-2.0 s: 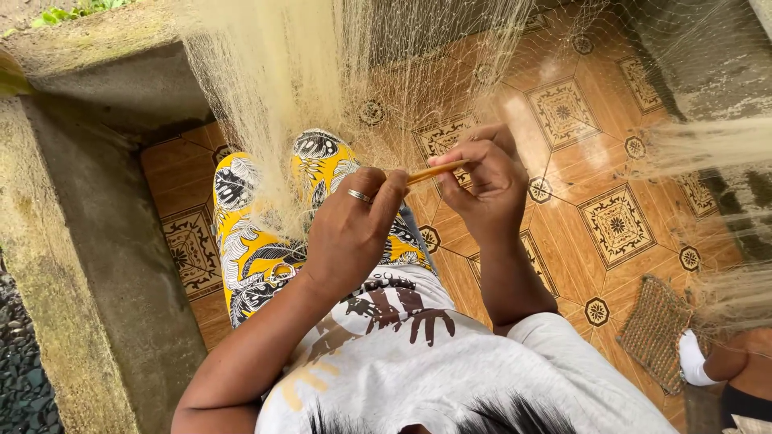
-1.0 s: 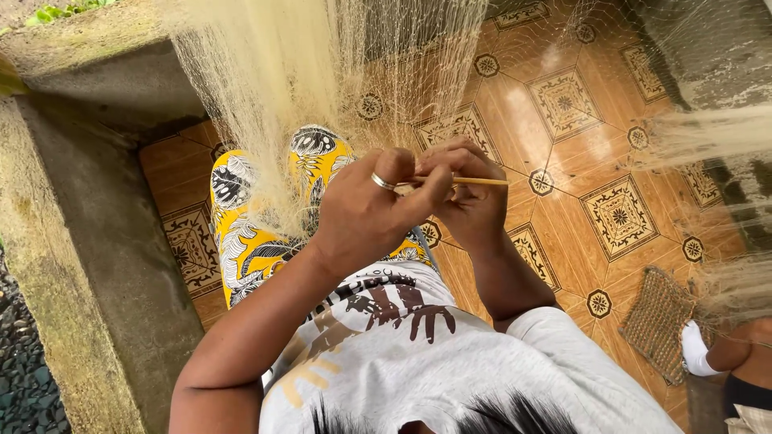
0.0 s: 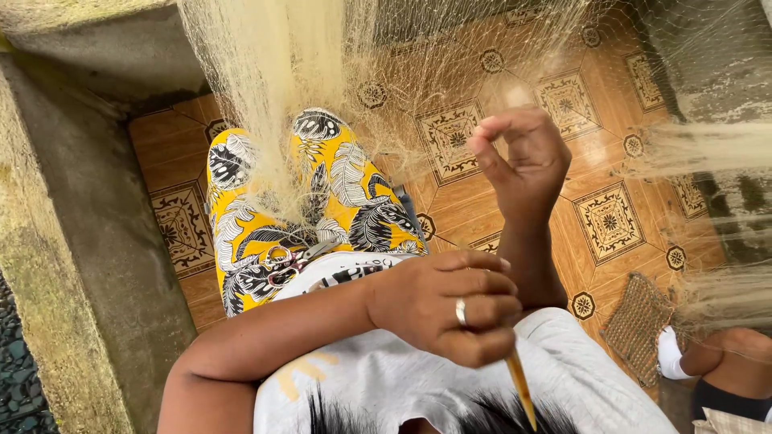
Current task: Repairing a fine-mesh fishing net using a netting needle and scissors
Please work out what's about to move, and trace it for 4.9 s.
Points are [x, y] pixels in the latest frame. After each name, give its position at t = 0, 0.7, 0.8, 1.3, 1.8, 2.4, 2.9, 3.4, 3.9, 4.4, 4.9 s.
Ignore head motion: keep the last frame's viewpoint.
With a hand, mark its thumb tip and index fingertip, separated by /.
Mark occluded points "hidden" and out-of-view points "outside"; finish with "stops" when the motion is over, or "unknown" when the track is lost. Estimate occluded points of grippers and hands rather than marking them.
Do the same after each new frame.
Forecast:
orange netting needle: [507, 344] [467, 330] [463, 313] [400, 150] [415, 138] [373, 155] [361, 162] [351, 163] [350, 164] [343, 154] [353, 145]
left hand: [506, 346]/[509, 336] [459, 328]/[475, 315] [458, 320]/[462, 304] [432, 153]/[435, 149] [452, 157]/[448, 146] [403, 162]/[396, 164] [390, 166]/[386, 170] [381, 170]/[377, 172] [379, 171]/[376, 175] [371, 156]/[369, 161] [394, 163]/[371, 138]
right hand: [473, 137]/[490, 129] [496, 129]/[495, 124] [498, 131]/[494, 124] [479, 146]/[476, 138] [475, 150]/[470, 143] [477, 136]/[472, 126] [471, 143]/[464, 136] [473, 136]/[461, 129] [469, 147]/[460, 138] [468, 159]/[460, 154] [474, 161]/[467, 158]

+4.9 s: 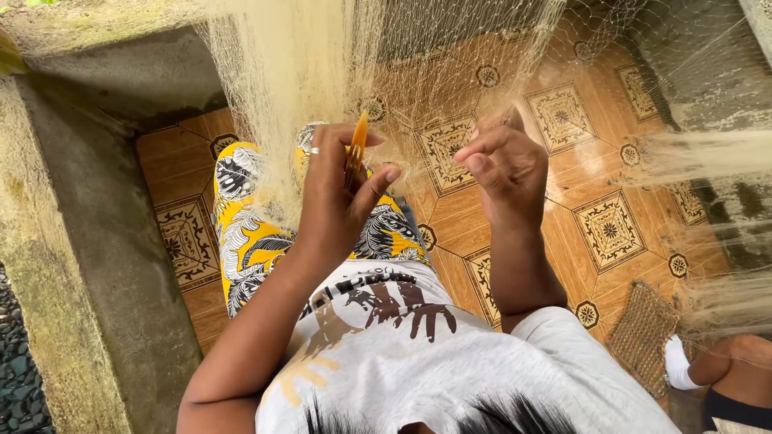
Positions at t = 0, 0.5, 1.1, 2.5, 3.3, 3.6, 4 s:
orange netting needle: [356, 151] [403, 205] [436, 176] [435, 179] [447, 171] [480, 177] [464, 172]
pale fine-mesh fishing net: [350, 76] [350, 79] [356, 74] [357, 71] [360, 69] stops
left hand: [394, 167]/[372, 143] [416, 211]/[417, 187] [416, 189]/[430, 175] [411, 192]/[430, 177] [409, 180]/[435, 164] [447, 180]/[471, 175] [464, 169]/[471, 158]
right hand: [472, 165]/[465, 163] [470, 166]/[462, 165] [470, 174]/[468, 173] [467, 173]/[462, 169] [459, 175]/[459, 175] [451, 179]/[448, 178] [432, 171]/[460, 170]

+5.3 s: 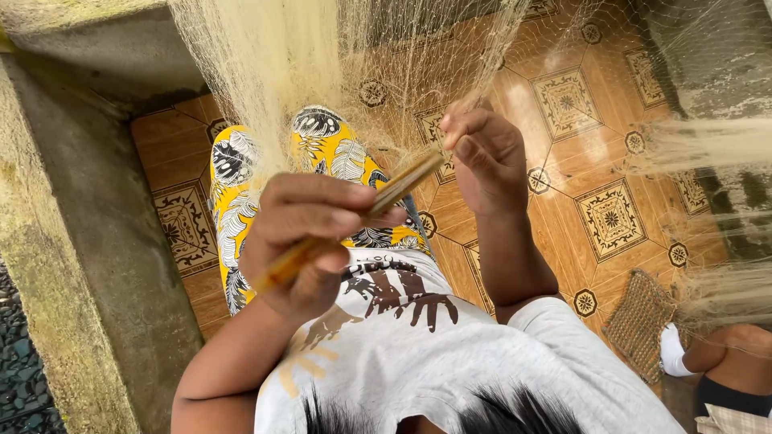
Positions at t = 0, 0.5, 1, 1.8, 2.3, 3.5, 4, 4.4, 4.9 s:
orange netting needle: [352, 219] [392, 204] [418, 219] [437, 176] [430, 171] [338, 194] [404, 206] [407, 203] [415, 236]
pale fine-mesh fishing net: [340, 69] [337, 73] [338, 71] [343, 59] [350, 59] [337, 55] [325, 65] [326, 69] [337, 68]
left hand: [340, 277]/[363, 229] [418, 215]/[410, 187] [435, 201]/[425, 176] [432, 186]/[439, 175] [434, 180]/[435, 159] [331, 214]/[377, 205] [424, 210]/[412, 168] [407, 201]/[419, 180] [430, 223]/[436, 195]
right hand: [462, 144]/[456, 147] [455, 150]/[447, 154] [467, 148]/[456, 153] [471, 152]/[461, 158] [462, 165]/[450, 167] [446, 154]/[438, 153] [436, 160]/[433, 158] [442, 167]/[434, 163] [448, 172]/[437, 170]

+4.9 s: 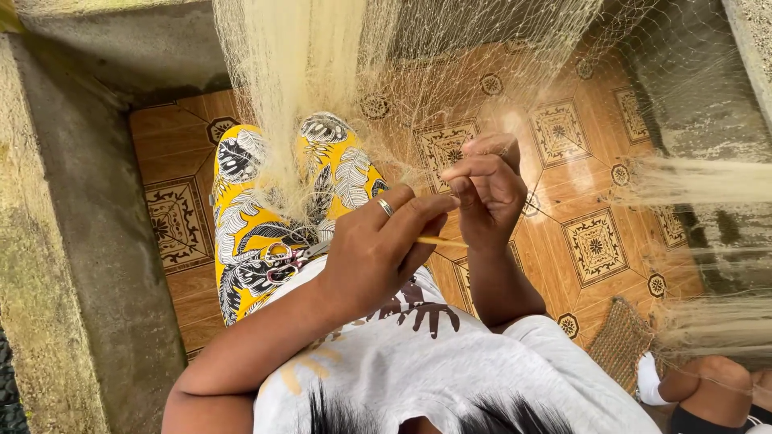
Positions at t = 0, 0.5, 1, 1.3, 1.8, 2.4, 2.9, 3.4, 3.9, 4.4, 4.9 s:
orange netting needle: [426, 240] [442, 251] [432, 248] [442, 253] [434, 247] [409, 187] [390, 225] [404, 244] [384, 245] [386, 218] [397, 216]
left hand: [440, 228]/[449, 201] [441, 228]/[460, 204] [437, 228]/[455, 202] [448, 236]/[467, 208] [440, 230]/[461, 196] [447, 190]/[472, 175] [416, 220]/[443, 200] [420, 229]/[444, 213] [402, 232]/[427, 207] [404, 211]/[426, 206] [418, 213]/[429, 212]
right hand: [461, 180]/[449, 179] [460, 188]/[451, 177] [459, 189]/[449, 180] [462, 194]/[451, 180] [457, 182]/[449, 176] [455, 182]/[450, 177] [451, 185]/[443, 179] [439, 196]/[433, 188] [438, 196]/[431, 194] [434, 197]/[428, 193] [429, 203]/[423, 197]

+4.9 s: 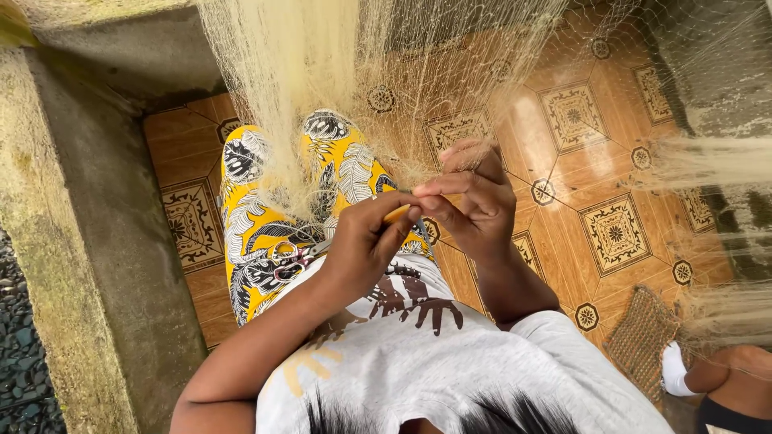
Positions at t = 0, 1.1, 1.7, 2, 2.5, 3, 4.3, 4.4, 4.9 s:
orange netting needle: [394, 213] [396, 216] [403, 226] [396, 232] [369, 232] [403, 248] [400, 257] [402, 258] [372, 229]
pale fine-mesh fishing net: [357, 72] [349, 74] [351, 73] [352, 70] [339, 73] [333, 78] [332, 83] [334, 84] [338, 84]
left hand: [416, 210]/[428, 208] [419, 208]/[430, 210] [427, 215]/[436, 218] [416, 220]/[429, 222] [392, 204]/[414, 198] [419, 230]/[429, 224] [409, 234]/[416, 218] [412, 234]/[419, 218] [395, 204]/[407, 192]
right hand: [425, 200]/[420, 194] [430, 202]/[427, 197] [436, 206]/[436, 202] [431, 212]/[431, 210] [424, 192]/[410, 185] [401, 209]/[397, 194] [412, 197]/[392, 175] [414, 196]/[398, 176] [424, 179]/[407, 164]

